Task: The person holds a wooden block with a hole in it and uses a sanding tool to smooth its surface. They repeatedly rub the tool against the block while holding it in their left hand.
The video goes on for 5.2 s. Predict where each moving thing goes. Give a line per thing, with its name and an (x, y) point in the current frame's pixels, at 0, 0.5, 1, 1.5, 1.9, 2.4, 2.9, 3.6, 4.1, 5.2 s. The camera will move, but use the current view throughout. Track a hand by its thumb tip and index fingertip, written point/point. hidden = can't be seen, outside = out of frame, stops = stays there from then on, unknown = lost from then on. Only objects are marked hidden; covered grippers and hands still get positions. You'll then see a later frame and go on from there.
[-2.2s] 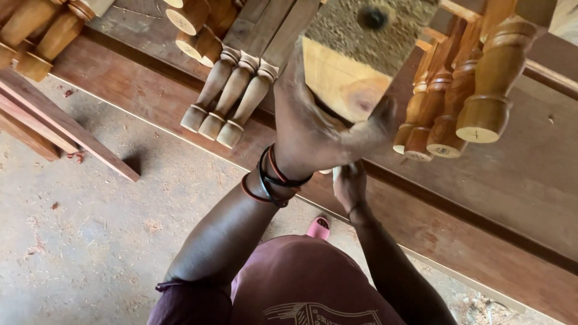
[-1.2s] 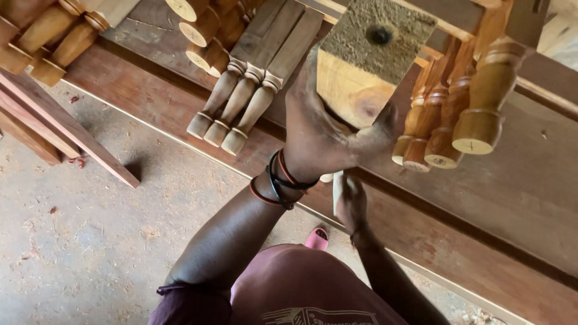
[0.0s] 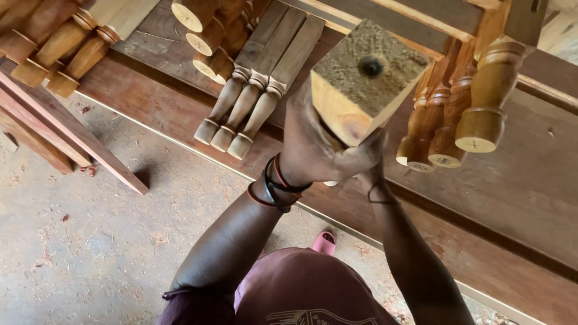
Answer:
pale turned wooden leg with square block end and hole: (357, 99) (354, 101) (351, 98) (372, 109) (357, 101) (367, 103) (382, 90) (362, 100) (365, 102) (318, 92)
folded pale sandpaper: hidden (343, 187) (343, 191) (343, 203) (341, 199) (342, 197) (345, 184) (345, 195) (342, 188) (341, 193)
left hand: (375, 142)/(369, 92) (370, 145)/(361, 82) (370, 144)/(356, 80) (383, 152)/(371, 74) (375, 143)/(366, 78) (373, 154)/(361, 74) (396, 137)/(376, 56) (380, 141)/(362, 70) (378, 151)/(360, 71) (364, 112)/(294, 67)
right hand: (346, 170)/(346, 162) (341, 165)/(342, 166) (343, 178)/(342, 176) (345, 191)/(345, 183) (345, 185)/(343, 180) (346, 183)/(347, 178) (348, 171)/(349, 167) (348, 177)/(348, 170) (349, 174)/(351, 164) (341, 182)/(340, 179)

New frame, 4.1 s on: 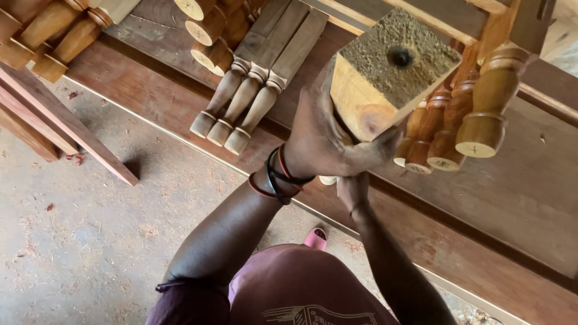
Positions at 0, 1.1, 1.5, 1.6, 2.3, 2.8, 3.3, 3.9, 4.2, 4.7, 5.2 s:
pale turned wooden leg with square block end and hole: (377, 97) (330, 84) (341, 85) (348, 84) (343, 82) (336, 73) (348, 81) (344, 91) (344, 93) (349, 96) (352, 92)
folded pale sandpaper: (339, 185) (338, 190) (338, 191) (339, 184) (340, 191) (336, 182) (345, 172) (354, 161) (338, 190) (338, 182) (345, 165)
left hand: (386, 147)/(374, 65) (376, 106)/(308, 56) (386, 109)/(319, 61) (391, 108)/(321, 64) (389, 109)/(336, 57) (381, 96)/(312, 58) (392, 104)/(322, 61) (386, 121)/(325, 67) (388, 121)/(330, 63) (393, 122)/(343, 65) (394, 118)/(337, 59)
right hand: (346, 171)/(348, 161) (338, 179)/(337, 176) (340, 178)/(338, 177) (340, 167)/(339, 169) (339, 179)/(339, 178) (340, 169)/(339, 168) (342, 168)/(342, 168) (352, 150)/(355, 143) (341, 179)/(342, 176) (343, 174)/(342, 171) (338, 169)/(339, 165)

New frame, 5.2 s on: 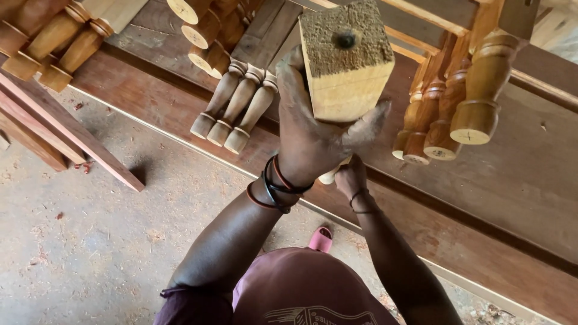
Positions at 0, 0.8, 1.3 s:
pale turned wooden leg with square block end and hole: (344, 83) (354, 89) (331, 106)
folded pale sandpaper: (346, 162) (341, 178) (343, 194)
left hand: (386, 108)/(328, 51) (393, 122)/(337, 61) (368, 149)/(328, 81)
right hand: (339, 166)/(340, 162) (339, 164)/(340, 156) (346, 184)/(345, 181)

